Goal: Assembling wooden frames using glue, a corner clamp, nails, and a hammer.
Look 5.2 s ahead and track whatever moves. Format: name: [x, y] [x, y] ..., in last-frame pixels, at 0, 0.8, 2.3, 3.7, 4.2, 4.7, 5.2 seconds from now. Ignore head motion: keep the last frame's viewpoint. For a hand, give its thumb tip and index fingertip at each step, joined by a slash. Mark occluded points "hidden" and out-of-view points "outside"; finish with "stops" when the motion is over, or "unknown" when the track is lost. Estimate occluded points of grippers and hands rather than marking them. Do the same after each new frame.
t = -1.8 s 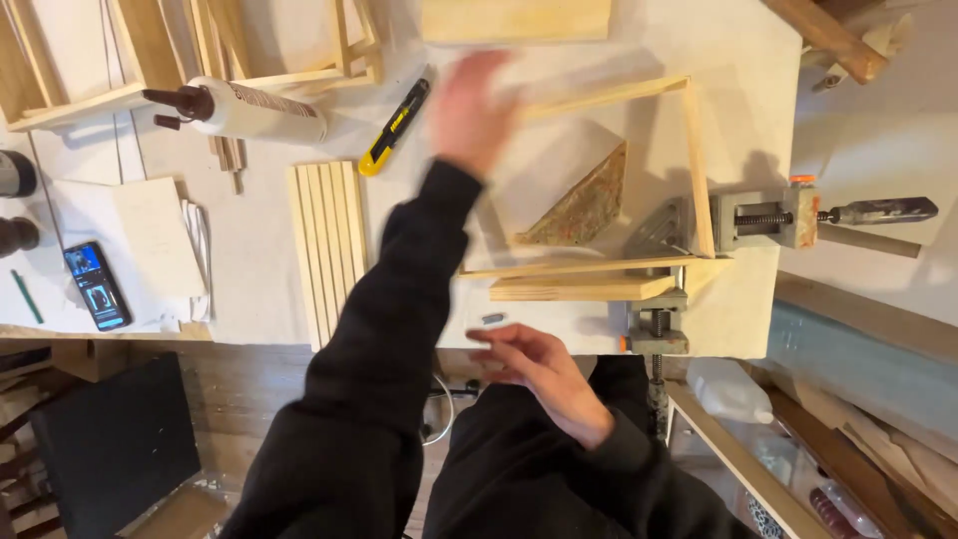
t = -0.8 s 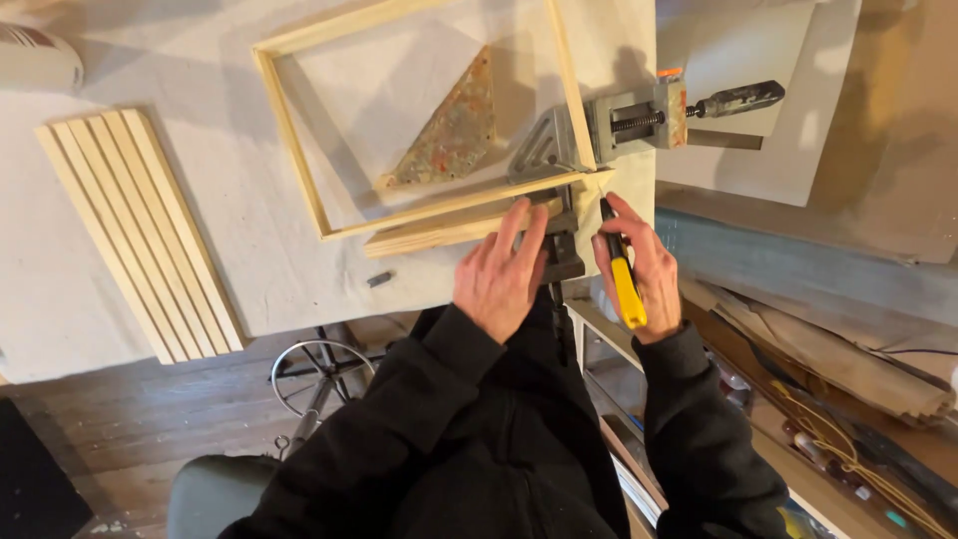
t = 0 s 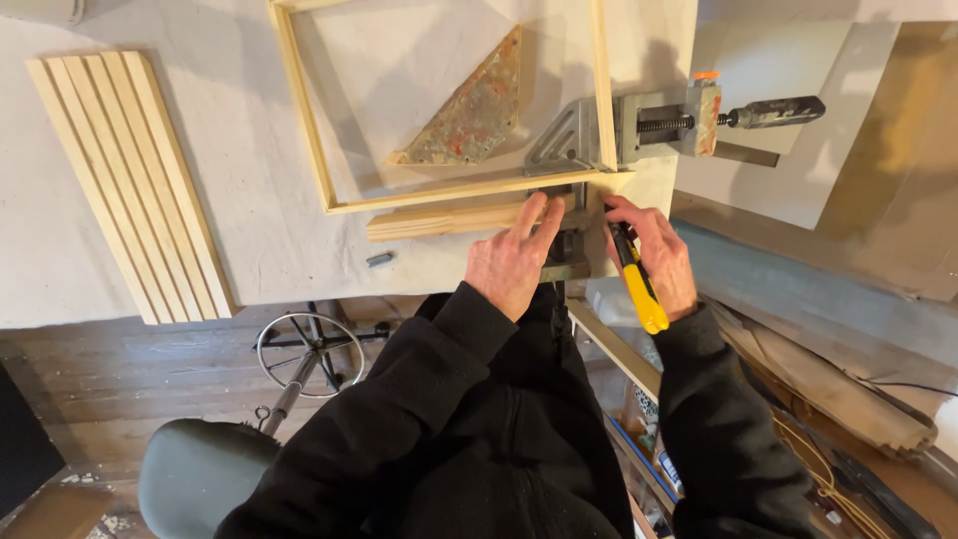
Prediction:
rectangular wooden frame: [457, 90] [457, 90] [457, 90] [430, 78] [442, 81] [441, 83] [457, 88]
yellow and black utility knife: [635, 277] [651, 265] [546, 306] [163, 109] stops
rusty triangular metal plate: [472, 112] [472, 112] [472, 112] [472, 112] [472, 112] [472, 112] [557, 136]
left hand: [528, 249]/[554, 200] [530, 249]/[556, 202] [417, 301]/[425, 301] [317, 177]/[300, 145] [321, 177]/[303, 139] [380, 151]/[365, 105] [530, 136]/[546, 85]
right hand: [615, 226]/[621, 206] [619, 229]/[615, 208] [518, 298]/[522, 275] [587, 24]/outside [587, 64]/[599, 14] [587, 40]/[598, 7] [590, 30]/outside

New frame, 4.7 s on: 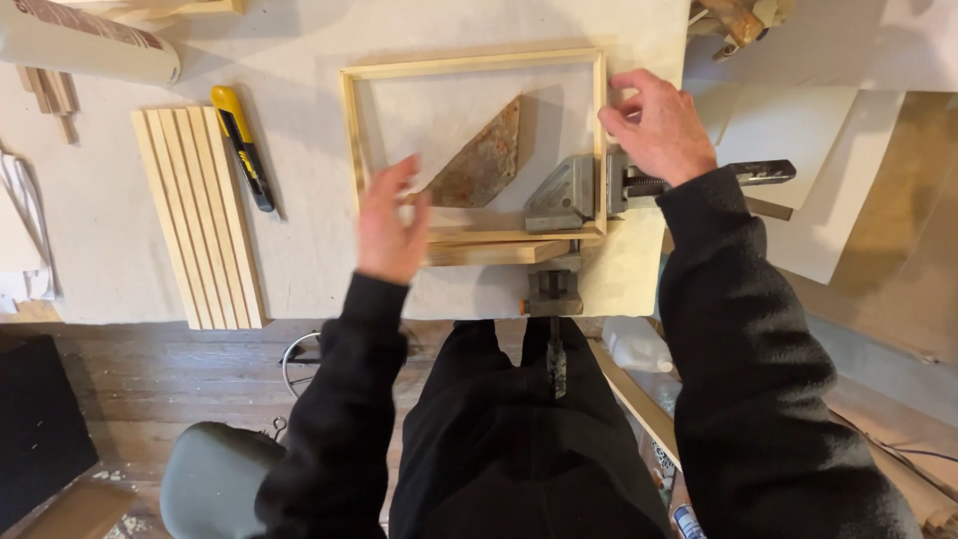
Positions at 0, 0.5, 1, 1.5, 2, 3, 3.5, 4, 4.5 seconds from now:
rectangular wooden frame: [476, 147] [489, 152] [497, 152] [497, 152] [481, 155] stops
rusty triangular metal plate: [482, 165] [577, 196] [583, 191] [584, 206] [563, 211] [563, 211] [567, 198] [574, 203] [575, 207]
mitered wooden spacer strip: [501, 252] [501, 252] [501, 252] [501, 252] [497, 256] [511, 260] [526, 255] [534, 262] [537, 263]
left hand: [420, 197]/[411, 159] [548, 195]/[565, 153] [552, 194]/[566, 155] [540, 221]/[536, 172] [464, 270]/[483, 236] [480, 287]/[512, 263] [533, 282]/[564, 254] [539, 281]/[564, 261] [541, 279]/[563, 261]
right hand: [604, 117]/[617, 89] [608, 109]/[613, 82] [608, 104]/[612, 81] [613, 145]/[606, 114] [577, 257]/[526, 215] [575, 237]/[552, 192] [590, 245]/[577, 210] [557, 380]/[566, 368] [564, 380]/[557, 367]

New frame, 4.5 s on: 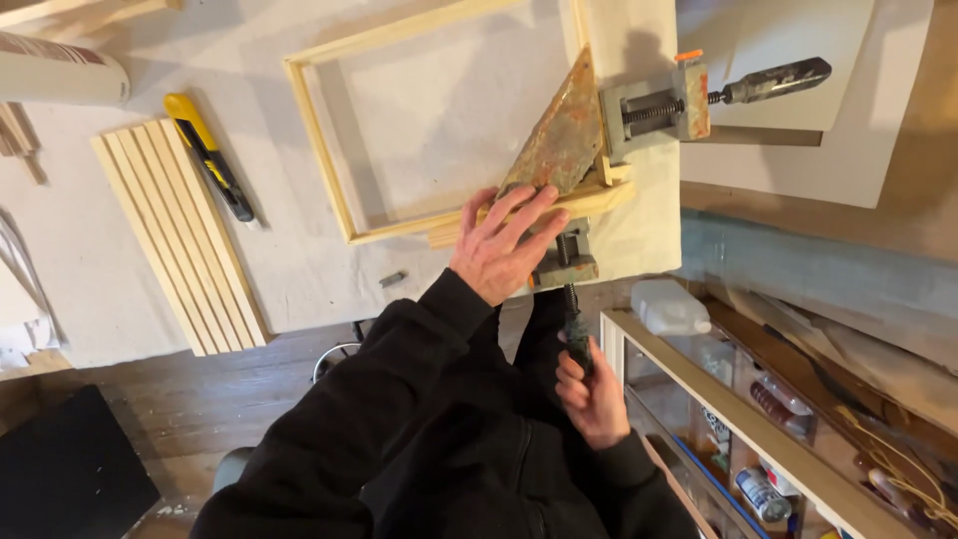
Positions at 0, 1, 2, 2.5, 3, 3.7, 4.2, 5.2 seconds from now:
rusty triangular metal plate: [560, 142] [558, 140] [557, 130] [554, 125] [553, 124] [547, 126] [548, 123] [537, 125]
mitered wooden spacer strip: [531, 216] [531, 214] [526, 190] stops
black clamp screw handle: [579, 347] [574, 336] [575, 319] stops
black clamp screw handle: [780, 79] [780, 79] [767, 80] [760, 80] [755, 86] [761, 77] [743, 91] [724, 88]
left hand: [539, 233]/[559, 207] [541, 234]/[558, 211] [593, 218]/[605, 162] [592, 208]/[603, 157] [590, 209]/[600, 159] [590, 206]/[597, 173] [590, 209]/[596, 173] [580, 207]/[587, 169]
right hand: [587, 339]/[578, 328] [596, 336]/[562, 333] outside [752, 104]/[759, 58] [768, 88]/[773, 83] [757, 98]/[764, 64] [745, 70]/[730, 103] [703, 106]/[719, 97]

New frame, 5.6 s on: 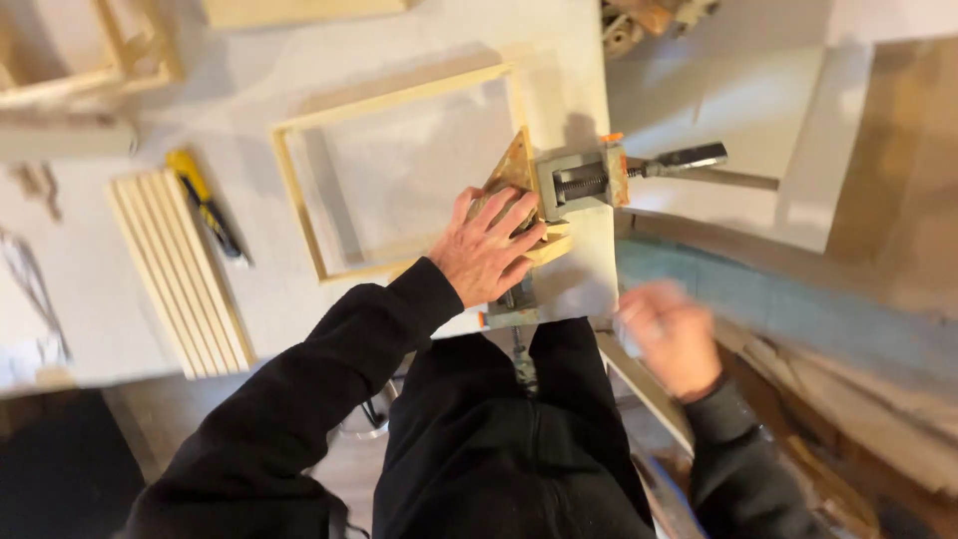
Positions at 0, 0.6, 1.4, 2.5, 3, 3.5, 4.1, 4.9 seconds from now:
rectangular wooden frame: [412, 177] [412, 177] [419, 176] [420, 168] [422, 167] [433, 171] stops
rusty triangular metal plate: [509, 180] [507, 175] [510, 204] stops
mitered wooden spacer strip: [546, 250] [546, 250] [485, 266] [499, 271] [504, 272] [493, 270] stops
black clamp screw handle: [525, 370] [522, 358] hidden [586, 378] [586, 378] hidden hidden hidden
left hand: [527, 265]/[538, 224] [526, 260]/[533, 222] [417, 271]/[432, 255] stops
right hand: [626, 309]/[624, 305] [497, 350]/[546, 332] [493, 288]/[561, 242] [507, 293]/[557, 253] [513, 293]/[566, 256] [560, 243]/[571, 241] [559, 246]/[567, 245] [559, 245]/[585, 243]

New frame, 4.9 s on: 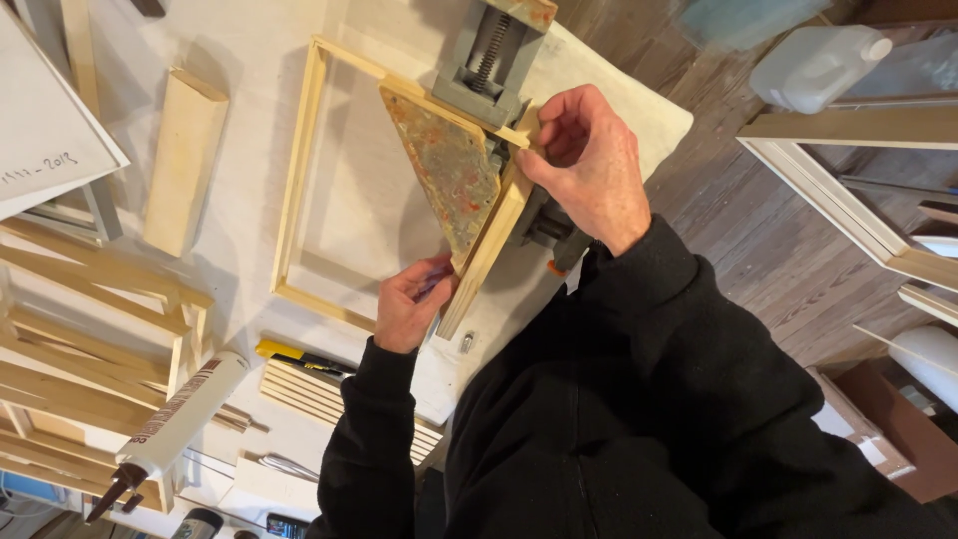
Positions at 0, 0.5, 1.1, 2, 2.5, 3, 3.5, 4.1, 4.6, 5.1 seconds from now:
right hand: [523, 154]/[545, 124] [539, 133]/[557, 103] [527, 146]/[537, 121] [561, 161]/[572, 134] [517, 158]/[552, 131] [517, 157]/[548, 132] [634, 193]/[646, 195] [662, 267]/[658, 248] [655, 274]/[648, 249] [654, 246]/[632, 273]

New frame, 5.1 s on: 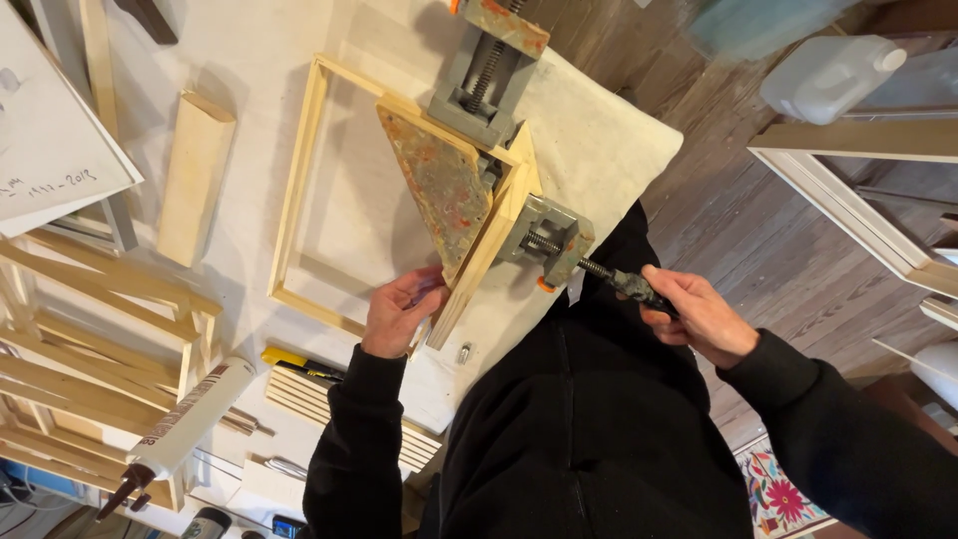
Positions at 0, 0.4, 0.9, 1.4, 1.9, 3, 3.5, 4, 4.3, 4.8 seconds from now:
rusty triangular metal plate: [442, 181] [442, 181] [413, 153] [415, 169] [410, 152] [438, 177] stops
black clamp screw handle: [644, 293] [628, 298] [631, 302] [607, 286] [609, 266] [600, 271] [608, 295] stops
black clamp screw handle: hidden hidden hidden hidden outside outside [502, 162] stops
small strip of gray nails: [464, 353] [464, 353] [464, 353] [464, 353] [464, 353] [464, 353] [457, 348] [497, 491] [500, 509] [501, 479]
left hand: [439, 294]/[442, 267] [449, 264]/[437, 238] [512, 161]/[491, 130] [499, 183]/[429, 121] [528, 192]/[413, 132] [600, 251]/[607, 255] [467, 345]/[452, 344] [505, 470]/[507, 451] [508, 494]/[511, 477] [494, 470]/[497, 453]
right hand: [652, 272]/[628, 297] [606, 309]/[624, 269] [610, 311]/[622, 278] [584, 291]/[605, 272] [592, 271]/[613, 272] outside [533, 261]/[510, 246] [507, 488]/[479, 494] [516, 499]/[492, 508] [498, 450]/[493, 449]

